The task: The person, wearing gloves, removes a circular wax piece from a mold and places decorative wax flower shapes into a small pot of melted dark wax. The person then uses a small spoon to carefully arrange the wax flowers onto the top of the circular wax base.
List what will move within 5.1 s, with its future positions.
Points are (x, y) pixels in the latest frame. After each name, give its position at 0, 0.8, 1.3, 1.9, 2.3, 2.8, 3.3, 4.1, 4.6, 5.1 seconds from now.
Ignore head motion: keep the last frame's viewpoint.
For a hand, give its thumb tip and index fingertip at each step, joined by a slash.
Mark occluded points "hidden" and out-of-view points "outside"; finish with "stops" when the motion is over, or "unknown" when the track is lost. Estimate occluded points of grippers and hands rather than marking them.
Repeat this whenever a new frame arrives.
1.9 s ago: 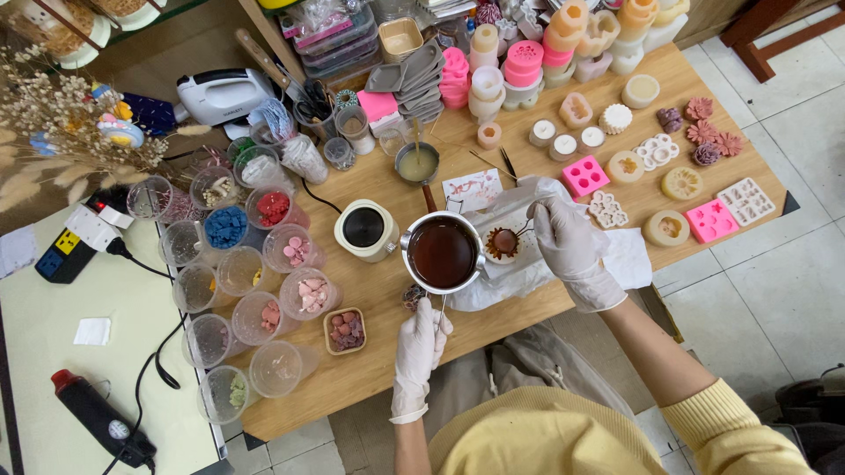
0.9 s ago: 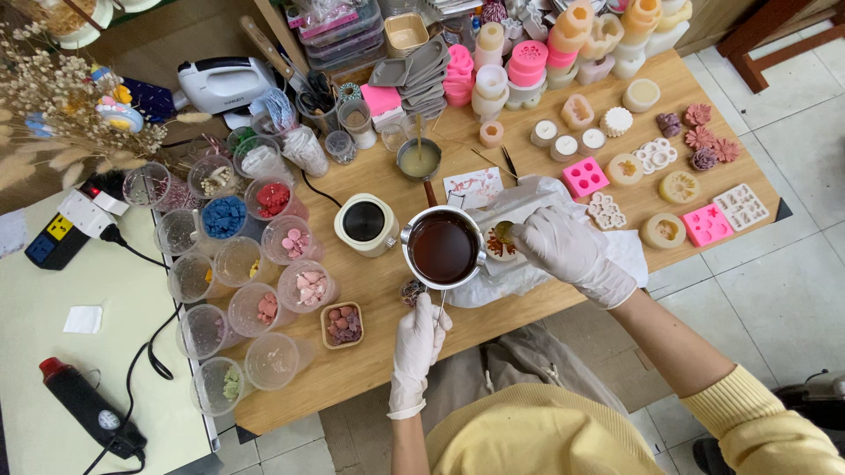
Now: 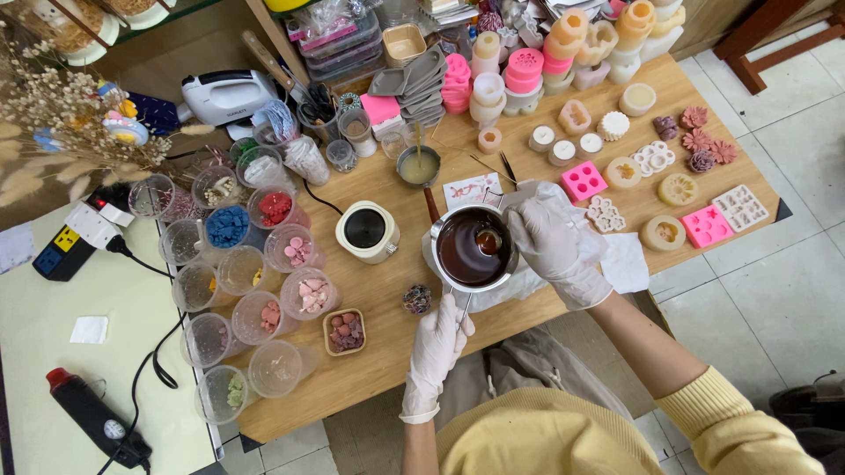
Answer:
steel melting pot with wire handle: (473, 248) (472, 248) (452, 249) (447, 252) (447, 252) (448, 252) (469, 251) (475, 251) (461, 253) (437, 254)
small metal ladle spoon: (488, 240) (492, 243) (511, 241) (517, 236) (519, 231) (517, 229) (488, 238) (486, 249) (494, 241) (516, 237)
left hand: (446, 296)/(467, 333) (444, 295)/(466, 330) (428, 296)/(450, 331) (425, 298)/(446, 332) (425, 300)/(446, 333) (426, 300)/(448, 333) (443, 299)/(464, 334) (445, 298)/(467, 335) (435, 300)/(459, 334) (415, 304)/(441, 337)
right hand: (510, 218)/(517, 220) (525, 205)/(523, 210) (547, 203)/(542, 211) (542, 210)/(542, 213) (534, 221)/(536, 219) (537, 216)/(538, 215) (499, 225)/(507, 223) (517, 210)/(517, 215) (530, 200)/(527, 206) (551, 199)/(546, 208)

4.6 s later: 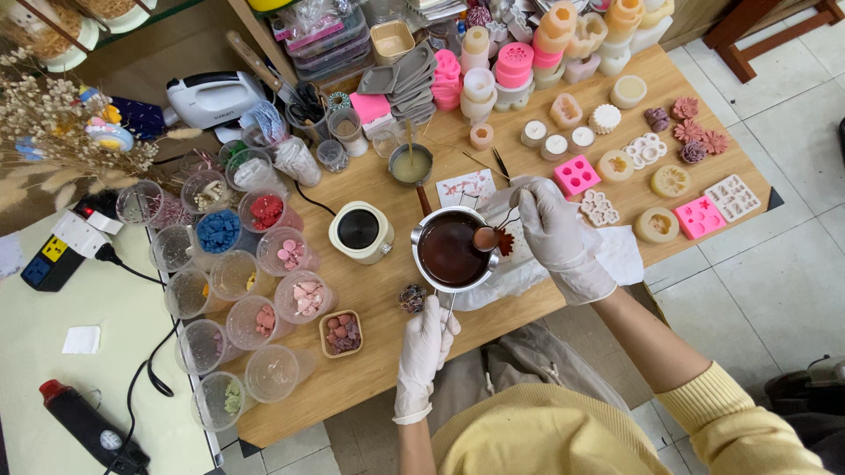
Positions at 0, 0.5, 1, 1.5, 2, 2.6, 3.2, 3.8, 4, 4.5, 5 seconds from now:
steel melting pot with wire handle: (454, 249) (430, 251) (428, 253) (427, 253) (452, 251) (466, 251) (445, 253) (429, 257) stops
small metal ladle spoon: (487, 237) (509, 233) (513, 231) (509, 228) (476, 233) (479, 241) (491, 234) (505, 235) (506, 234) (508, 230) (509, 225)
left hand: (429, 297)/(454, 331) (409, 302)/(436, 334) (408, 303)/(435, 335) (408, 302)/(434, 336) (428, 301)/(452, 335) (441, 301)/(462, 337) (423, 303)/(447, 335) (409, 307)/(435, 339) stops
right hand: (522, 195)/(520, 201) (543, 193)/(539, 203) (531, 210)/(532, 210) (517, 234)/(516, 231) (493, 214)/(495, 215) (508, 208)/(511, 212) (527, 191)/(522, 197) (532, 204)/(530, 208) (526, 210)/(527, 214) (521, 220)/(523, 220) (522, 227)/(521, 221)

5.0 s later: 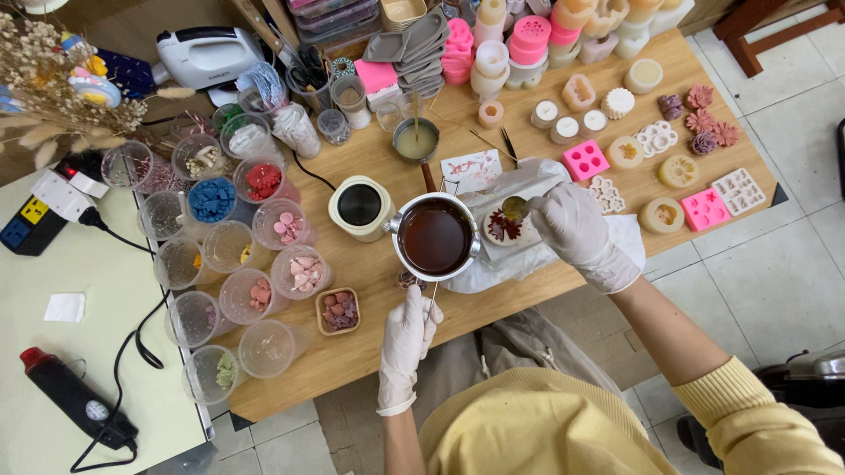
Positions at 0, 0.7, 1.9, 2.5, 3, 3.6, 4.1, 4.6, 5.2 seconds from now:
steel melting pot with wire handle: (436, 236) (422, 225) (346, 191) stops
small metal ladle spoon: (515, 208) (411, 247) (366, 199) stops
thin wooden stick: (490, 142) (490, 142) (490, 142) (486, 126) (602, 130) (548, 207) (539, 194) stops
left hand: (411, 286)/(436, 321) (400, 277)/(428, 310) (336, 244)/(367, 250) (395, 323)/(381, 309) (447, 285)/(441, 270) (469, 309)/(463, 296) (480, 314)/(473, 300) (476, 316)/(468, 302) (473, 316)/(465, 303)
right hand: (533, 210)/(533, 204) (438, 243)/(438, 233) (544, 148)/(542, 139) (500, 143)/(505, 140) (583, 131)/(590, 138) (540, 213)/(533, 208) (515, 215)/(518, 210) stops

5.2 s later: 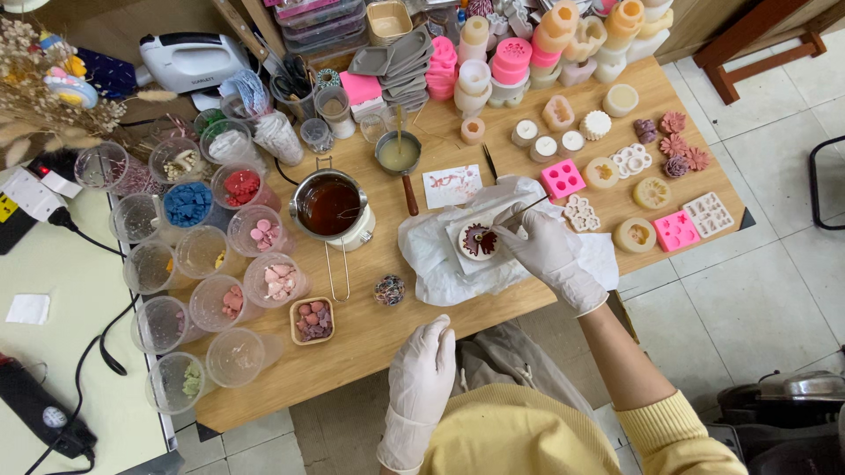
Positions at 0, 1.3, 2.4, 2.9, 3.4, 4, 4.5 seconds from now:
thin wooden stick: (518, 214) (516, 211) (510, 216) (520, 213) (531, 235) (469, 173) (461, 182)
left hand: (450, 333)/(443, 320) (443, 334)/(435, 320) (440, 333)/(434, 322) (440, 332)/(434, 322) (444, 328)/(438, 318) (438, 320)/(431, 309) (433, 310)/(426, 304)
right hand: (496, 232)/(502, 226) (496, 231)/(500, 225) (492, 236)/(494, 229) (495, 234)/(499, 229) (525, 225)/(521, 232) (471, 176)/(470, 172) (459, 188)/(456, 183)

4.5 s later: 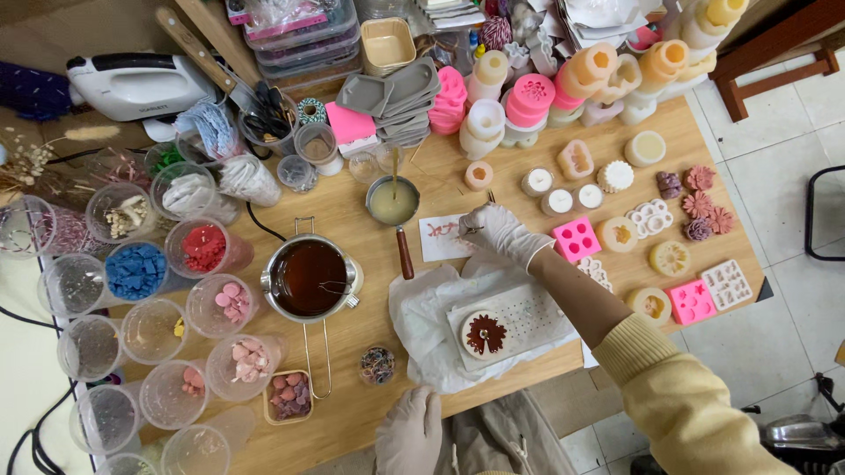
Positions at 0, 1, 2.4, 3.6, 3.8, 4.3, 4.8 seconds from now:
small pink spatula: hidden hidden hidden (586, 274) (582, 272) (612, 262) (499, 332)
left hand: (435, 399)/(428, 386) (426, 401)/(416, 384) (443, 419)/(435, 404) (453, 435)/(442, 423) (454, 434)/(443, 424) (450, 432)/(440, 423) (446, 436)/(437, 427)
right hand: (468, 239)/(464, 233) (472, 220)/(475, 214) (579, 281)/(587, 272) (598, 286)/(605, 273) (594, 287)/(600, 283) (630, 277)/(629, 266) (526, 335)/(520, 322)

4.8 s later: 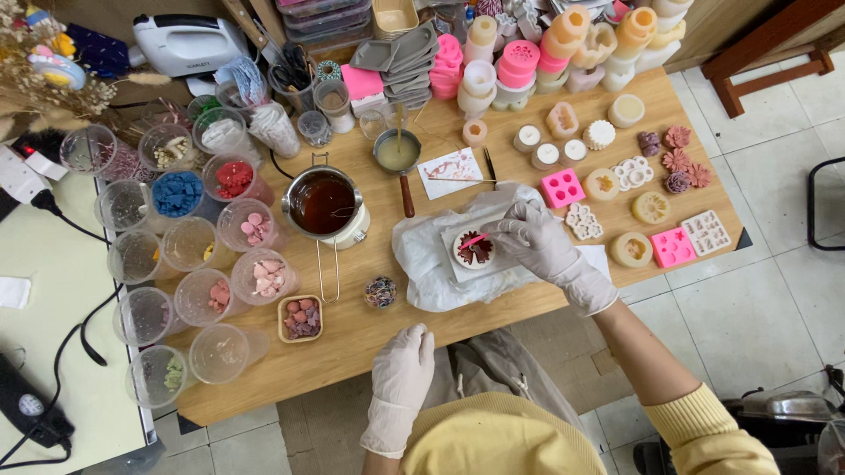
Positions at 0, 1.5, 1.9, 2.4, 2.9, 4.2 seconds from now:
small pink spatula: (474, 240) (475, 248) (489, 235) (365, 198) (360, 197) (357, 196)
left hand: (429, 335)/(422, 331) (420, 337)/(412, 334) (407, 325)/(401, 318) (328, 259)/(315, 260) (323, 261)/(325, 263) (329, 262)/(330, 262)
right hand: (498, 243)/(492, 230) (497, 251)/(491, 241) (505, 230)/(503, 233) (376, 192)/(387, 203) (367, 185)/(376, 191) (361, 188)/(374, 183)

